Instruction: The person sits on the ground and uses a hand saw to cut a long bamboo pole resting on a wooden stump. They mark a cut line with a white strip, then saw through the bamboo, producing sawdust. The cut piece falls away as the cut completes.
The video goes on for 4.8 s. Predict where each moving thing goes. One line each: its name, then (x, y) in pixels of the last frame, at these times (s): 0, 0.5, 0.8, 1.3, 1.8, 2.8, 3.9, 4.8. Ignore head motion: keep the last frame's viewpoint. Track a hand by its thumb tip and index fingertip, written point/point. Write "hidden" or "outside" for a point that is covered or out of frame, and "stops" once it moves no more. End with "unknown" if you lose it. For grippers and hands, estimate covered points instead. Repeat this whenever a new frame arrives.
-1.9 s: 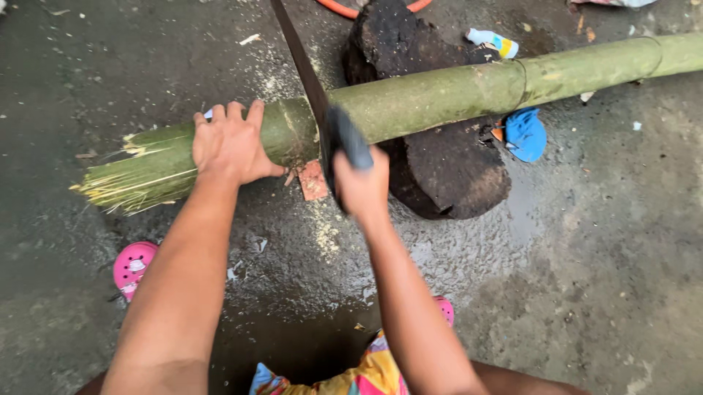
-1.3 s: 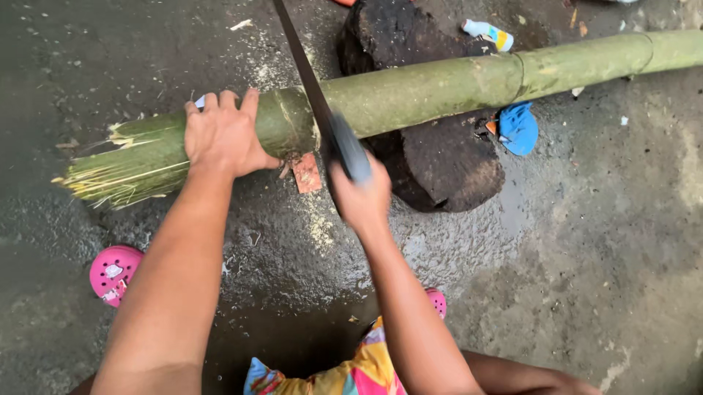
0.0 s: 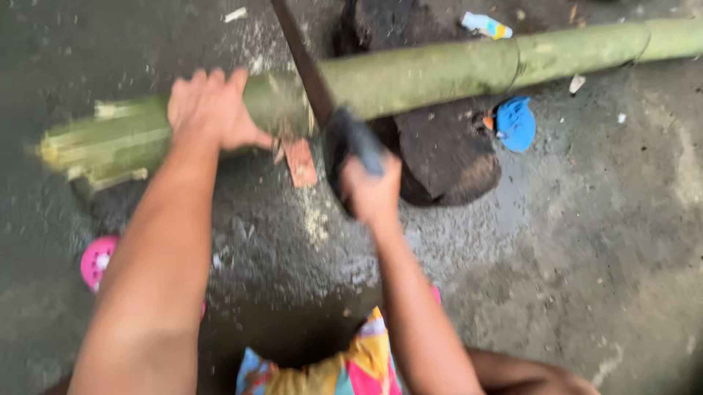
hand saw with dark handle: (327, 113) (310, 119) (309, 127) (310, 112) (322, 150) (327, 154) (322, 143) (325, 152)
long green bamboo pole: (483, 66) (476, 65) (476, 69) (477, 69) (477, 62) (477, 61) (474, 54) (480, 72)
left hand: (267, 154)/(231, 78) (264, 153)/(236, 79) (254, 160)/(239, 81) (257, 156)/(240, 76) (260, 157)/(243, 75) (267, 150)/(244, 68) (274, 155)/(227, 73) (260, 151)/(240, 84)
right hand: (340, 163)/(343, 175) (314, 180)/(325, 165) (316, 180)/(323, 169) (324, 164)/(328, 169) (342, 203)/(346, 206) (339, 206)/(344, 204) (340, 201)/(343, 200) (345, 203)/(350, 204)

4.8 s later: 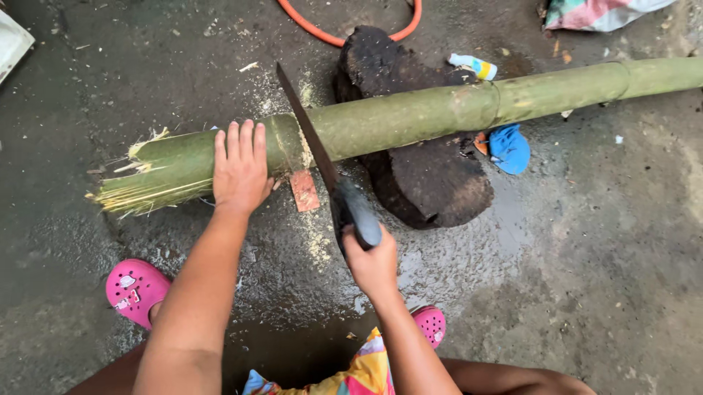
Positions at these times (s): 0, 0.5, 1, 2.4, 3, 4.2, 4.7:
hand saw with dark handle: (332, 179) (341, 192) (335, 200) (339, 204) (313, 125) (329, 162) (341, 216)
long green bamboo pole: (475, 106) (487, 111) (489, 116) (482, 118) (480, 110) (488, 123) (494, 131)
short bamboo piece with splintered end: (203, 165) (209, 166) (211, 169) (215, 174) (209, 169) (224, 170) (225, 174)
left hand: (275, 180)/(259, 121) (274, 186)/(252, 126) (280, 188)/(258, 123) (284, 189)/(260, 125) (286, 189)/(253, 128) (286, 185)/(266, 128) (282, 200)/(267, 137)
right hand: (349, 225)/(354, 227) (354, 242)/(360, 243) (347, 253)/(351, 252) (351, 250)/(355, 252) (327, 184)/(333, 170) (343, 206)/(345, 196) (352, 278)/(354, 279)

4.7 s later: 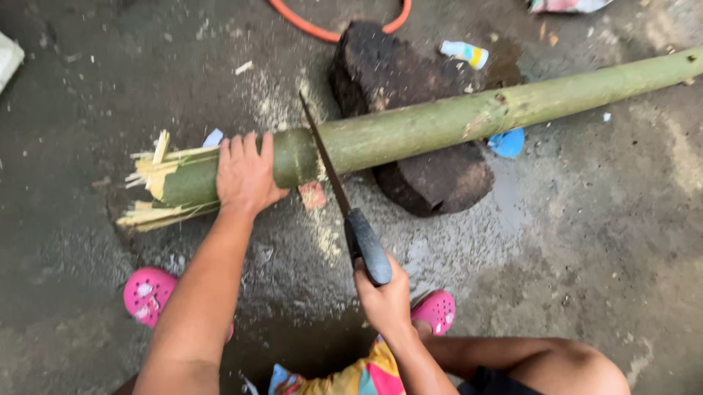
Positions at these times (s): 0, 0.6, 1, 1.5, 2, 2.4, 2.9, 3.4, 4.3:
hand saw with dark handle: (345, 206) (351, 140) (355, 158) (357, 162) (354, 173) (343, 184) (339, 181) (343, 173) (313, 148)
short bamboo piece with splintered end: (225, 173) (265, 210) (252, 218) (123, 158) (48, 92) stops
left hand: (286, 195)/(266, 134) (291, 212)/(269, 164) (269, 246)/(249, 193) (164, 187)/(137, 129) (298, 162)/(287, 148) (301, 150)/(298, 148) (303, 149)/(302, 155) stops
right hand: (360, 265)/(362, 267) (370, 178)/(372, 175) (370, 199)/(374, 205) (368, 207)/(372, 212) (367, 215)/(372, 219) (362, 234)/(366, 230) (354, 226)/(358, 222) (358, 222)/(361, 209) (333, 190)/(335, 185)

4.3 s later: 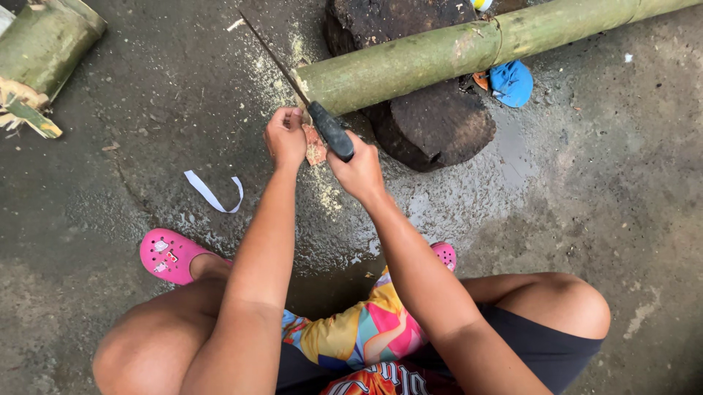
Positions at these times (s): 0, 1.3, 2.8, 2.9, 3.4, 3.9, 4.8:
hand saw with dark handle: (308, 104) (356, 155) (382, 63) (384, 63) (387, 67) (362, 55) (358, 68)
long green bamboo pole: (488, 42) (488, 42) (488, 42) (488, 42) (498, 42) (460, 64) (449, 1)
small pale bamboo chip: (301, 115) (200, 92) stops
left hand: (297, 109)/(299, 114) (260, 119)/(248, 112) (279, 128)/(277, 118) (283, 106)/(284, 107) (298, 98)/(309, 121) (239, 119)/(257, 135) (228, 90)/(208, 60)
right hand: (331, 149)/(333, 143) (386, 204)/(390, 197) (394, 97)/(398, 104) (397, 98)/(401, 105) (396, 103)/(402, 111) (370, 87)/(378, 98) (374, 101)/(377, 115)

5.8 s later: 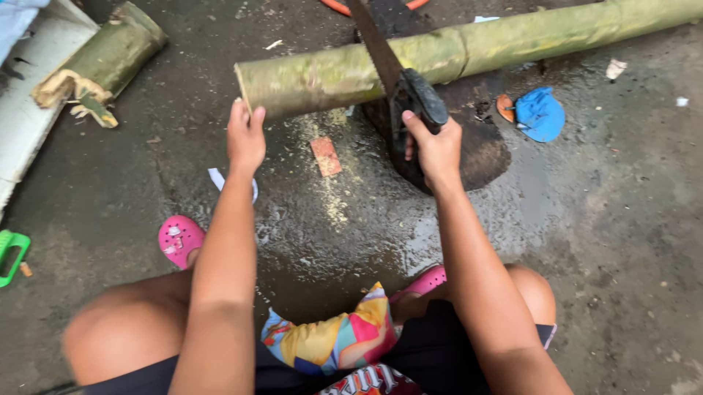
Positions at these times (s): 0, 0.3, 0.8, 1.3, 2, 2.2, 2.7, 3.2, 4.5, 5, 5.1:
hand saw with dark handle: (397, 82) (400, 102) (443, 109) (421, 104) (397, 60) (374, 57) (336, 78) (339, 84) (330, 61) (323, 78) (323, 77)
long green bamboo pole: (464, 50) (468, 64) (476, 72) (469, 67) (452, 51) (437, 54) (394, 38) (391, 50) (380, 18) (385, 59) (389, 73)
left hand: (259, 107)/(255, 102) (265, 134)/(256, 129) (263, 141)/(257, 147) (251, 85)/(255, 100) (247, 86)/(258, 105) (224, 88)/(238, 113) (149, 35)/(154, 65) (134, 103)/(137, 113) (155, 63)/(153, 69) (127, 94)/(148, 97) (133, 108)/(154, 111)
right hand: (406, 113)/(410, 121) (410, 135)/(415, 145) (444, 148)/(446, 153) (415, 144)/(419, 151) (380, 105)/(386, 114) (363, 107)/(373, 108) (356, 123)/(359, 125) (348, 124)/(355, 132) (338, 106)/(340, 115) (338, 114)/(345, 121) (338, 111)/(347, 119)

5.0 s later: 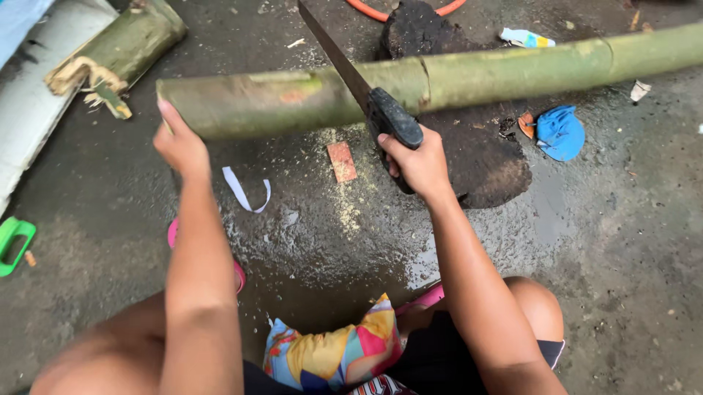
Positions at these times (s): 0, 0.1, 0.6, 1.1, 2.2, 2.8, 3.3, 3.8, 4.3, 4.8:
hand saw with dark handle: (369, 101) (370, 101) (384, 114) (390, 114) (381, 117) (377, 111) (418, 116) (423, 116) (416, 116) (412, 108)
long green bamboo pole: (428, 83) (430, 98) (429, 85) (448, 79) stops
white paper strip: (242, 197) (242, 197) (242, 197) (242, 197) (242, 197) (238, 178) (217, 66) (285, 95) (304, 101) (287, 103)
left hand: (165, 103)/(182, 105) (170, 116)/(187, 119) (164, 118)/(185, 121) (265, 199)/(268, 195) (269, 194)/(262, 196) (268, 187)/(266, 179) (223, 66)/(225, 48) (316, 129)/(310, 99) (304, 118)/(307, 103) (323, 128)/(305, 82)
right hand: (381, 138)/(387, 145) (382, 136)/(389, 143) (399, 155)/(399, 166) (401, 156)/(403, 166) (389, 160)/(395, 169) (385, 158)/(393, 168) (432, 152)/(440, 161) (429, 158)/(436, 162) (419, 165)/(428, 154) (416, 156)/(423, 148)

